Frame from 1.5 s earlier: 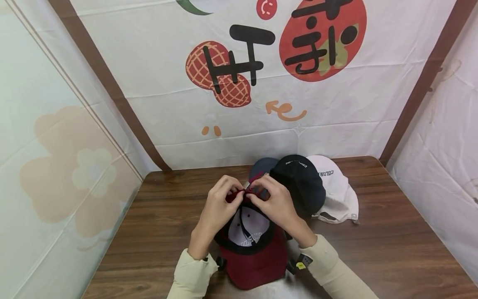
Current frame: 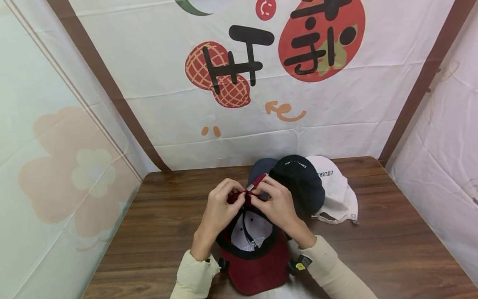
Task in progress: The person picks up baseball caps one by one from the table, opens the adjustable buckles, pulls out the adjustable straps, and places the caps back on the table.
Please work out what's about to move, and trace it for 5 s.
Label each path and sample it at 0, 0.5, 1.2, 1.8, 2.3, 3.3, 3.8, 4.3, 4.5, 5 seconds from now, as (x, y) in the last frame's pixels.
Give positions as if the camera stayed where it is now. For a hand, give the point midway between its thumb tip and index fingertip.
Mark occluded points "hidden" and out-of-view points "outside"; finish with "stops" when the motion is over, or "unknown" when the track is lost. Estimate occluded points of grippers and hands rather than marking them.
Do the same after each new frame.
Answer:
left hand: (234, 192) (233, 192) (228, 190) (228, 190) (227, 191) (228, 192) (235, 198) (237, 194) (238, 195) (243, 199)
right hand: (244, 196) (246, 196) (251, 194) (252, 193) (254, 193) (254, 188) stops

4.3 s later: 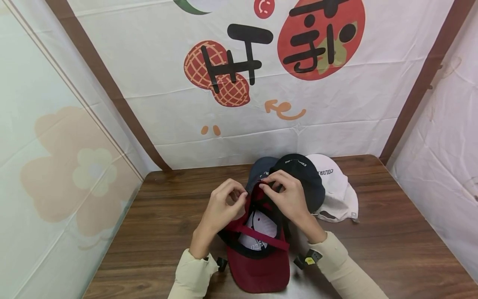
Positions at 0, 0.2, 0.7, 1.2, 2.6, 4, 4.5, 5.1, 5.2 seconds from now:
burgundy baseball cap: (256, 238) (256, 239) (257, 239) (256, 239) (243, 227) (232, 213) (232, 214) (228, 206) (229, 204)
left hand: (236, 193) (238, 194) (242, 198) (234, 192) (214, 180) (197, 174) stops
right hand: (252, 184) (251, 185) (250, 186) (249, 187) (245, 195) (246, 202) (246, 202) (244, 198) (244, 197)

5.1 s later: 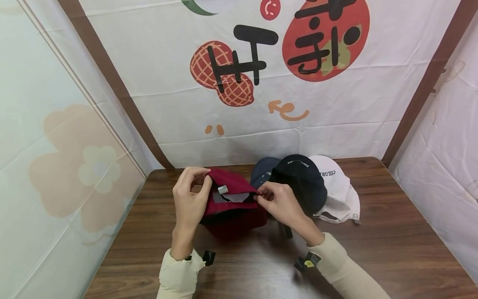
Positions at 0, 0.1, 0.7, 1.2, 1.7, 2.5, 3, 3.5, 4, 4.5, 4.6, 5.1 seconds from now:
burgundy baseball cap: (232, 204) (232, 202) (231, 190) (230, 183) (228, 177) (231, 173) (236, 175) (242, 179) (244, 181) (246, 183) stops
left hand: (200, 172) (200, 173) (204, 173) (205, 174) (205, 174) (213, 176) (223, 179) (228, 182) (234, 187) (243, 195) (244, 196) (246, 202)
right hand: (247, 197) (247, 196) (248, 186) (248, 179) (248, 172) (252, 166) (255, 165) (257, 166) (260, 165) (257, 169) (255, 171) (255, 176)

